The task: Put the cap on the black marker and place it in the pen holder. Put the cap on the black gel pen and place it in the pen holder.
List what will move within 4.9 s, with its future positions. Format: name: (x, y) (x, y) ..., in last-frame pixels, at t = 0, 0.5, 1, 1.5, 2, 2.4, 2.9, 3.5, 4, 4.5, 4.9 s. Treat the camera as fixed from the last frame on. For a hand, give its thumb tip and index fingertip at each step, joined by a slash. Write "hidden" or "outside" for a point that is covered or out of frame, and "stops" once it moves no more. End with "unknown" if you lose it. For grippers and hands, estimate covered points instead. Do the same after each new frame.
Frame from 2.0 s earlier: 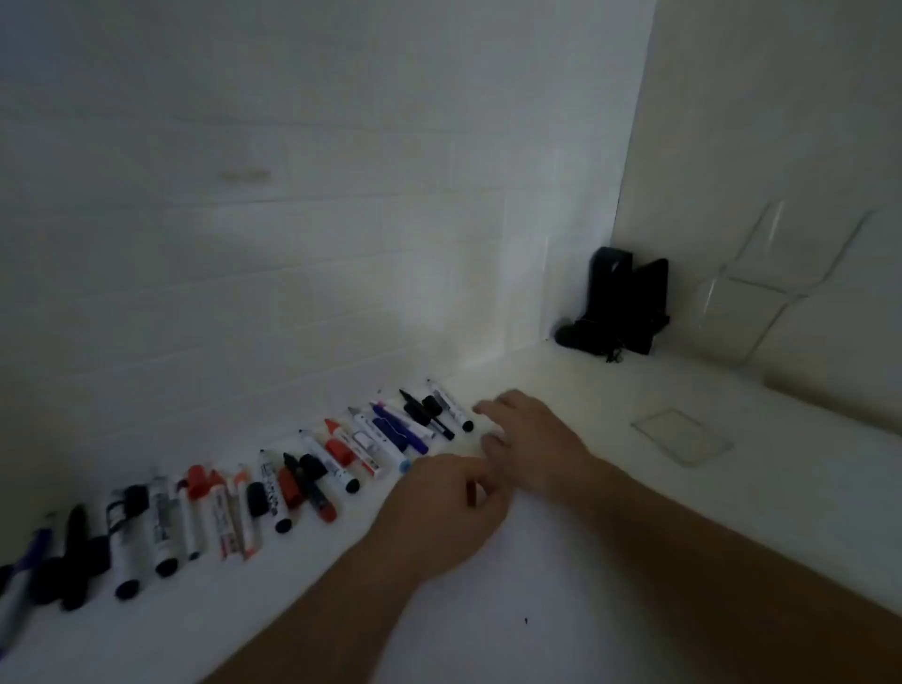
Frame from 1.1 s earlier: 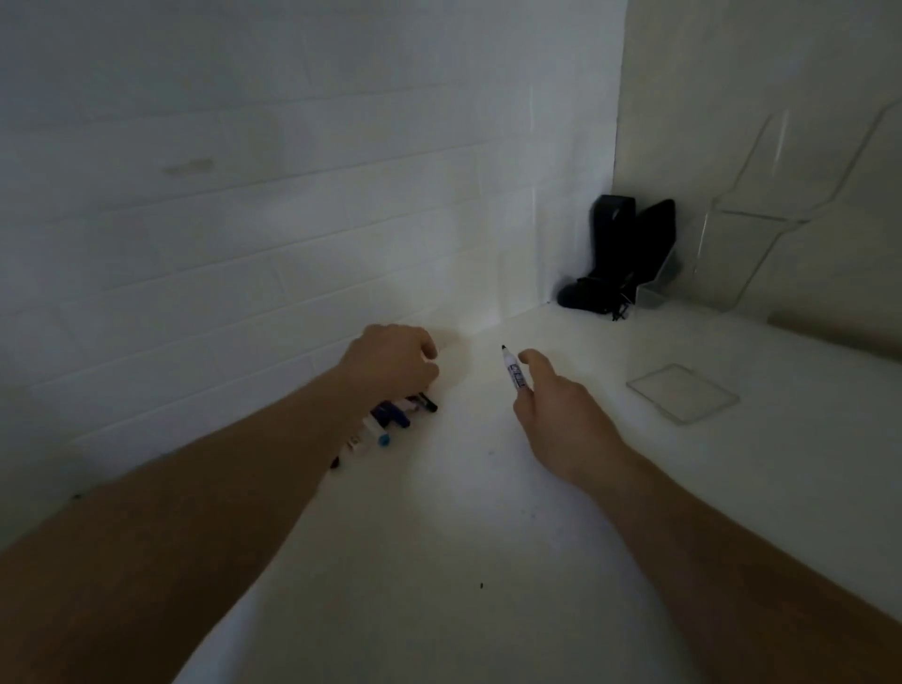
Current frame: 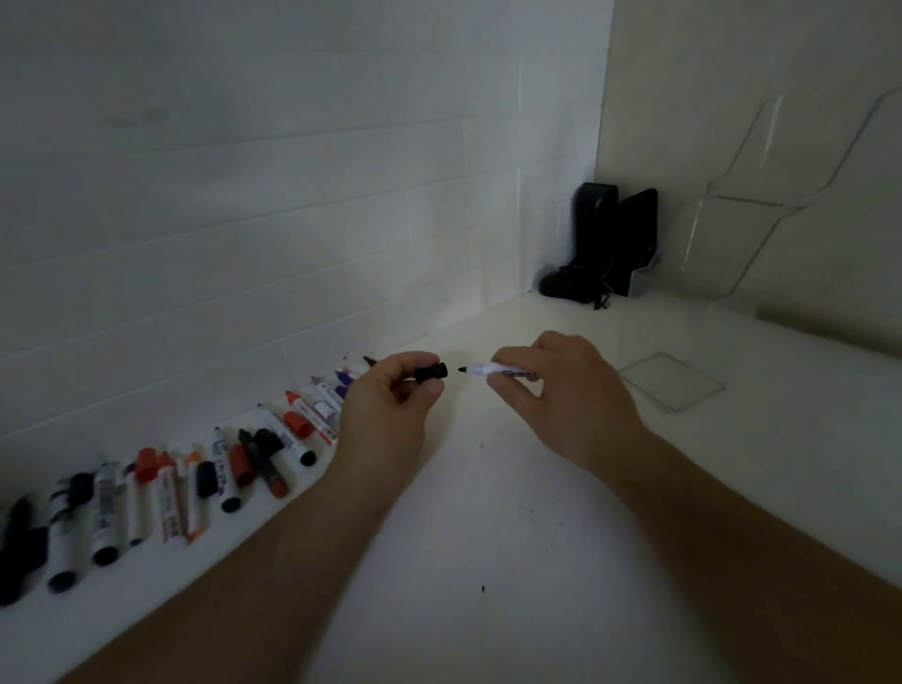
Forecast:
white marker with black tip: (505, 371) (501, 391) (485, 401) (507, 362) (672, 301) (643, 340) (650, 331) stops
black marker cap: (431, 371) (460, 387) (455, 398) (481, 358) (672, 235) (662, 282) stops
black gel pen: (371, 361) (371, 361) (371, 361) (371, 361) (371, 361) (371, 361) (371, 361) (436, 388) (613, 558) (579, 564) (480, 434)
left hand: (438, 380)/(439, 358) (454, 378)/(463, 388) (448, 376)/(452, 396) (472, 384)/(467, 358) (488, 399)/(492, 380) (494, 402)/(497, 384) (434, 410)/(435, 415) (354, 384)/(371, 384) (373, 351)/(406, 338) (621, 564)/(620, 556) (465, 376)/(469, 376)
right hand: (497, 367)/(490, 361) (479, 383)/(481, 393) (471, 395)/(488, 409) (495, 365)/(490, 369) (670, 251)/(674, 221) (646, 286)/(664, 250) (481, 378)/(465, 343) (444, 409)/(459, 376) (534, 399)/(517, 383) (546, 394)/(514, 381) (488, 395)/(480, 398)

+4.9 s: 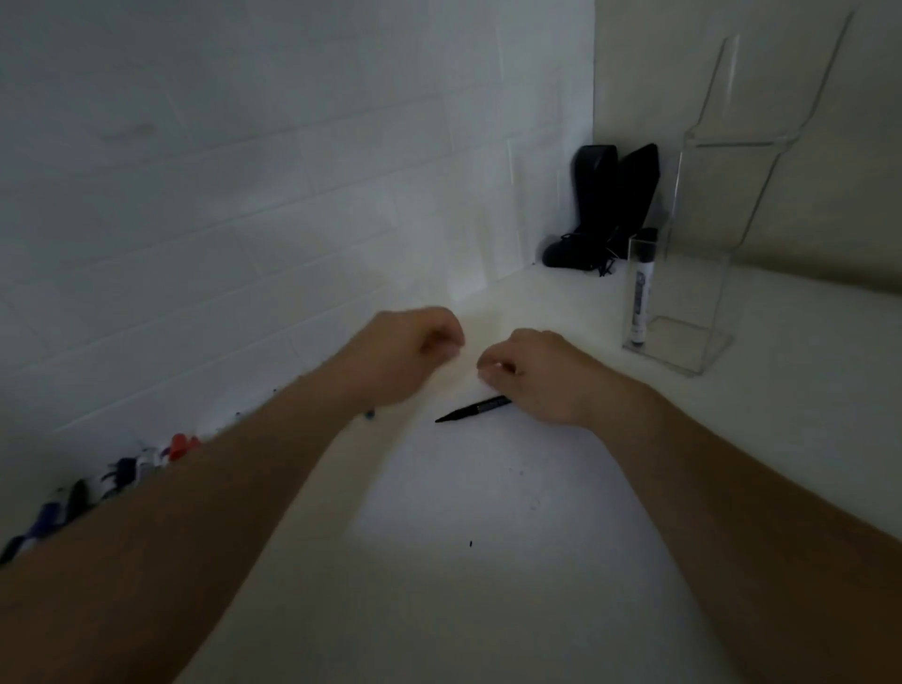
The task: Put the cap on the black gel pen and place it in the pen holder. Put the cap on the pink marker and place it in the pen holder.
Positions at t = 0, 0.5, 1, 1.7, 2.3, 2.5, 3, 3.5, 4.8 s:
black gel pen: (483, 406) (500, 349) (511, 347) (472, 348) (469, 369) (468, 369) (528, 270) (677, 260) (655, 304)
black gel pen cap: (393, 358) (393, 358) (421, 325) (421, 358) (433, 374) (432, 372) (494, 261) (679, 204) (652, 256)
slim white and pink marker: (384, 365) (384, 365) (384, 365) (384, 365) (384, 365) (384, 365) (384, 365) (384, 365) (405, 370)
left hand: (455, 349)/(458, 349) (394, 344)/(404, 345) (419, 330)/(425, 323) (409, 362)/(421, 349) (421, 368)/(429, 385) (424, 367)/(428, 383) (441, 387)/(447, 356) (471, 422)/(497, 404) (338, 370)/(359, 356)
right hand: (479, 366)/(474, 371) (500, 345)/(508, 349) (509, 343)/(497, 344) (456, 348)/(458, 339) (430, 367)/(439, 371) (432, 368)/(435, 368) (499, 285)/(503, 277) (669, 217)/(675, 187) (406, 378)/(405, 367)

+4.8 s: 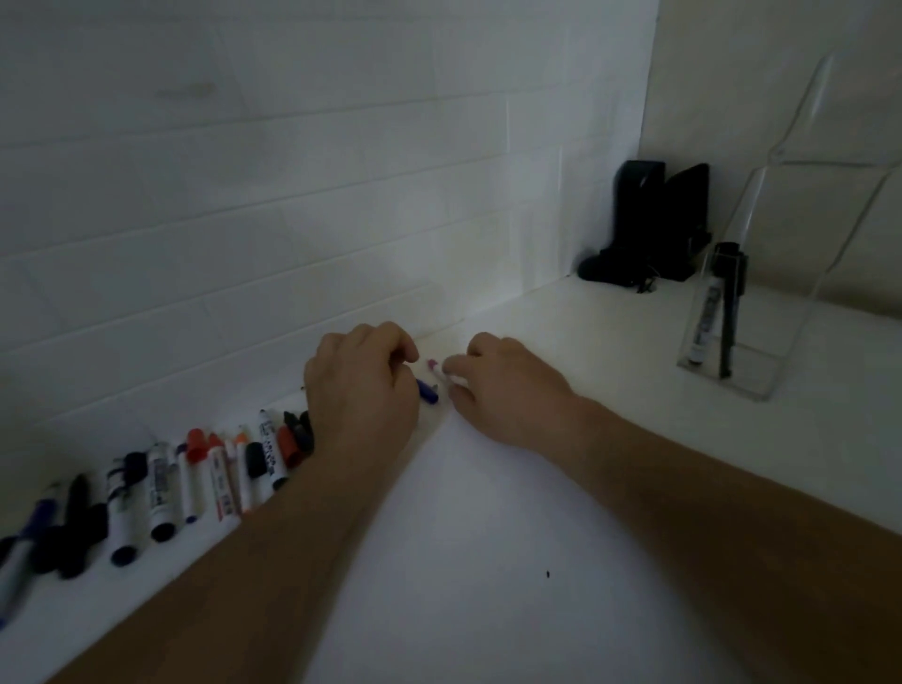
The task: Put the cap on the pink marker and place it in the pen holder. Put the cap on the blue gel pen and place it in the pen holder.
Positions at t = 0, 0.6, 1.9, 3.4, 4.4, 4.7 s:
slim white and pink marker: (447, 375) (541, 371) (541, 363) (691, 241) (737, 309) (748, 325)
slim white marker cap: hidden hidden (486, 366) (701, 167) (752, 255) (764, 275)
left hand: (388, 370)/(412, 357) (445, 381)/(437, 363) (483, 373)/(494, 352) (511, 400)/(532, 360) (527, 419)/(557, 417) (401, 377)/(428, 350)
right hand: (455, 383)/(450, 372) (554, 375)/(544, 370) (521, 362)/(530, 365) (692, 191)/(693, 191) (715, 283)/(699, 223) (481, 390)/(461, 351)

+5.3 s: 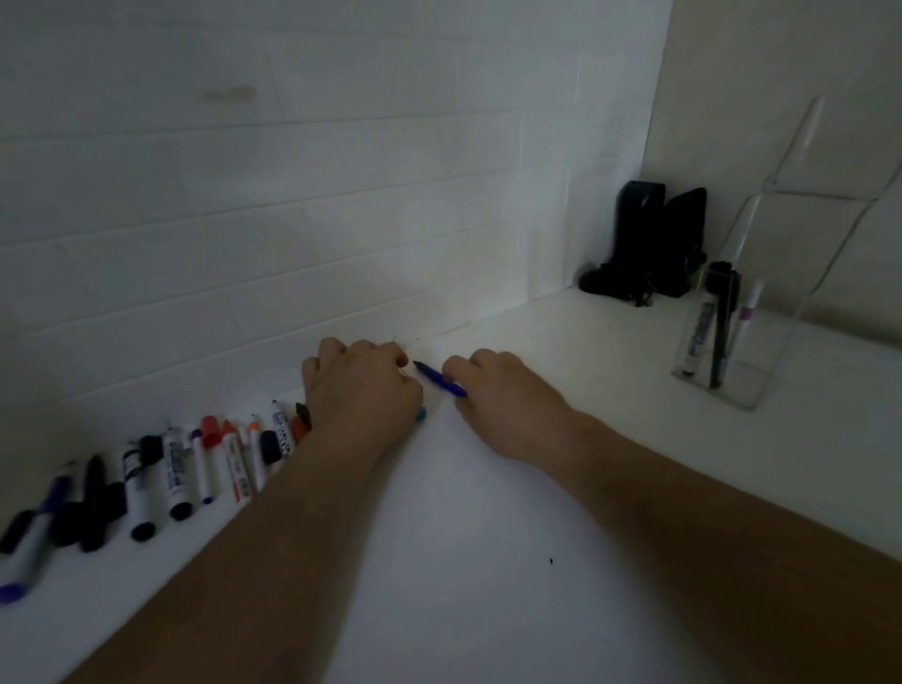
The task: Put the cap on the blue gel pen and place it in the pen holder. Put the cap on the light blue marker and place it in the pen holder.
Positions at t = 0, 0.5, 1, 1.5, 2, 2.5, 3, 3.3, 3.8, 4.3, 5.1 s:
blue gel pen: (445, 382) (537, 387) (550, 370) (560, 366) (539, 368) (538, 382) (539, 389) (558, 378) (737, 204) (761, 330) (757, 337)
blue gel pen cap: hidden hidden (452, 390) (471, 376) (474, 367) (510, 380) (507, 381) (520, 373) (742, 152) (782, 273) (774, 295)
left hand: (401, 379)/(401, 361) (425, 389)/(417, 369) (441, 390)/(468, 366) (460, 371)/(476, 368) (463, 368)/(481, 362) (502, 367)/(516, 364) (515, 375)/(505, 391) (502, 386)/(513, 343) (557, 418)/(559, 370) (559, 430)/(562, 401) (407, 350)/(425, 331)
right hand: (465, 402)/(457, 386) (534, 386)/(552, 389) (549, 367)/(551, 380) (554, 365)/(546, 359) (534, 372)/(526, 354) (517, 384)/(514, 378) (516, 392)/(515, 398) (546, 370)/(534, 365) (718, 198)/(727, 180) (786, 267)/(775, 245) (527, 389)/(511, 355)

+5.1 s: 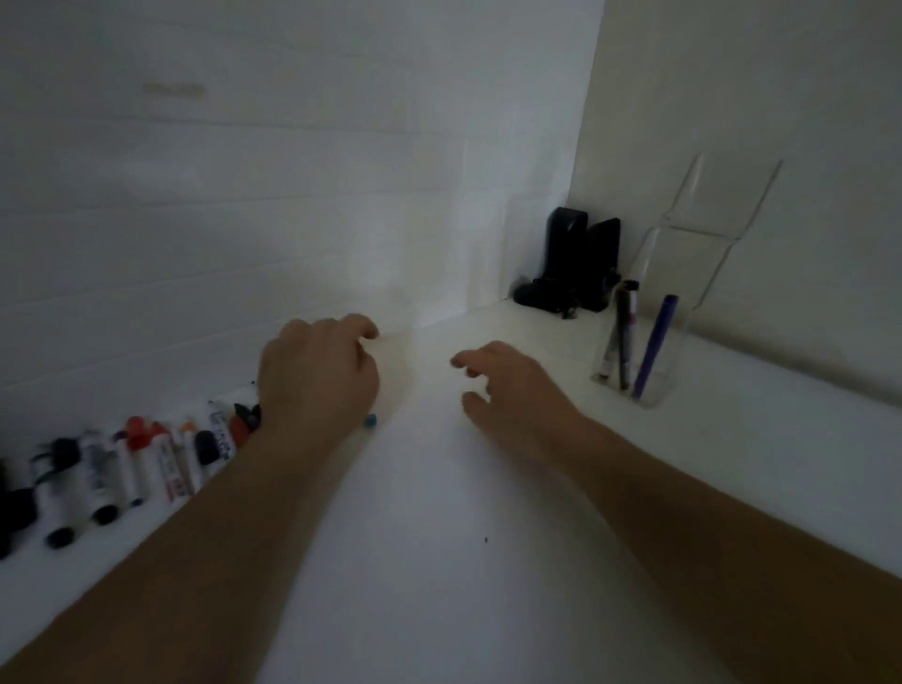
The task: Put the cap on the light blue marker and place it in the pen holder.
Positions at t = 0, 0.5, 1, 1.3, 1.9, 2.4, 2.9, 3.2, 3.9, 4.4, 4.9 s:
white marker with light blue end: (369, 419) (376, 376) (465, 363) (473, 341) (467, 359) (459, 371) (467, 371) (471, 366) (676, 237) (646, 320) (636, 324)
wide white marker cap: hidden hidden hidden (384, 357) (390, 358) (407, 372) (420, 370) (434, 364) (555, 369) (638, 372) (633, 374)
left hand: (353, 350)/(371, 333) (322, 374)/(318, 361) (335, 383)/(335, 362) (395, 360)/(399, 349) (397, 368)/(401, 351) (420, 378)/(428, 372) (422, 361)/(424, 375) (443, 359)/(438, 367) (491, 432)/(515, 397) (485, 432)/(511, 391) (399, 370)/(425, 340)
right hand: (466, 388)/(452, 357) (380, 385)/(387, 386) (459, 370)/(468, 344) (474, 354)/(469, 351) (454, 359)/(443, 352) (447, 373)/(449, 377) (446, 369)/(465, 385) (447, 368)/(445, 369) (665, 228)/(678, 227) (657, 287)/(650, 284) (509, 353)/(490, 317)

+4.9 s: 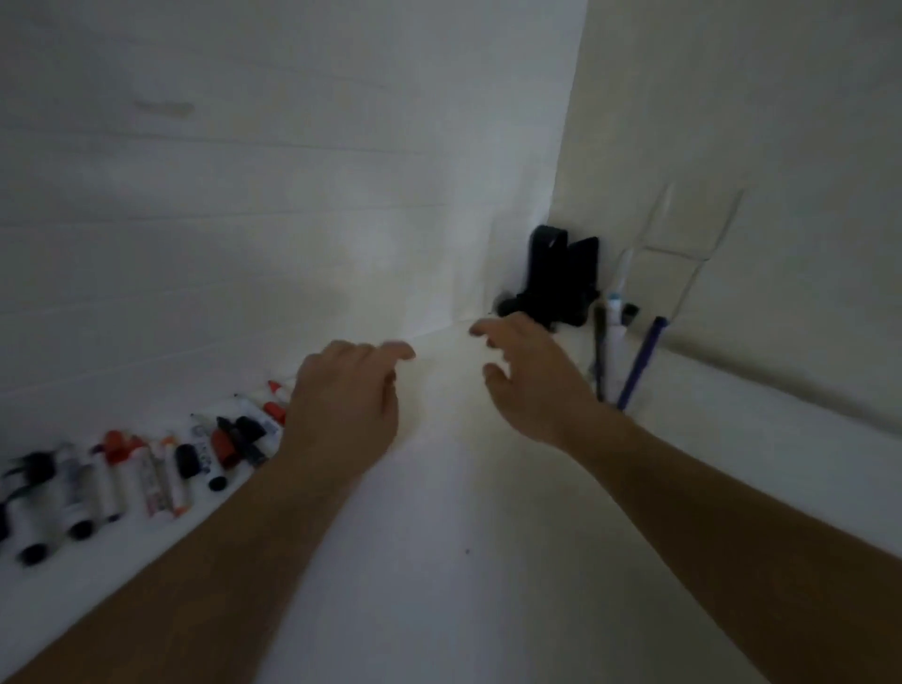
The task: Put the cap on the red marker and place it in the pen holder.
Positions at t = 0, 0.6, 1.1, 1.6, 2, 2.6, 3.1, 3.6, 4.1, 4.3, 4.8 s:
white marker with black tip: (592, 360) (592, 360) (592, 360) (592, 360) (592, 360) (592, 360) (592, 360) (592, 360) (592, 360) (592, 360) (570, 377)
black gel pen: (600, 353) (600, 353) (600, 353) (600, 353) (600, 353) (600, 353) (600, 353) (600, 353) (600, 353) (600, 353) (575, 361)
black gel pen cap: (600, 322) (600, 322) (600, 322) (600, 322) (600, 322) (600, 322) (600, 322) (600, 322) (600, 322) (600, 322) (573, 329)
blue gel pen: (641, 364) (641, 364) (641, 364) (641, 364) (641, 364) (641, 364) (641, 364) (641, 364) (641, 364) (641, 364) (618, 377)
white marker with light blue end: (615, 344) (615, 344) (615, 344) (615, 344) (615, 344) (615, 344) (615, 344) (615, 344) (615, 344) (615, 344) (590, 362)
wide white marker cap: (613, 386) (613, 386) (613, 386) (613, 386) (613, 386) (613, 386) (613, 386) (613, 386) (613, 386) (613, 386) (586, 395)
white marker with red tip: (280, 394) (346, 396) (435, 375) (441, 383) (437, 391) (434, 396) (439, 393) (529, 299) (634, 310) (626, 362) (596, 362)
red marker cap: (275, 412) (296, 385) (315, 362) (364, 382) (373, 389) (402, 394) (409, 391) (537, 259) (640, 274) (630, 327) (590, 329)
clear acrylic pen holder: (653, 300) (653, 300) (653, 300) (653, 300) (653, 300) (653, 300) (653, 300) (653, 300) (653, 300) (653, 300) (613, 303)
left hand: (382, 384)/(408, 354) (276, 397)/(277, 379) (334, 354)/(343, 354) (379, 392)/(375, 375) (393, 403)/(392, 384) (396, 382)/(394, 396) (406, 380)/(404, 393) (435, 432)/(459, 385) (440, 444)/(462, 446) (439, 446)/(459, 447) (442, 447)/(457, 453)
right hand: (490, 367)/(471, 332) (345, 396)/(361, 394) (434, 379)/(430, 381) (426, 382)/(430, 383) (420, 392)/(423, 386) (416, 392)/(420, 398) (420, 389)/(412, 386) (527, 281)/(526, 265) (627, 295)/(642, 263) (648, 317)/(645, 308) (618, 329)/(591, 322)

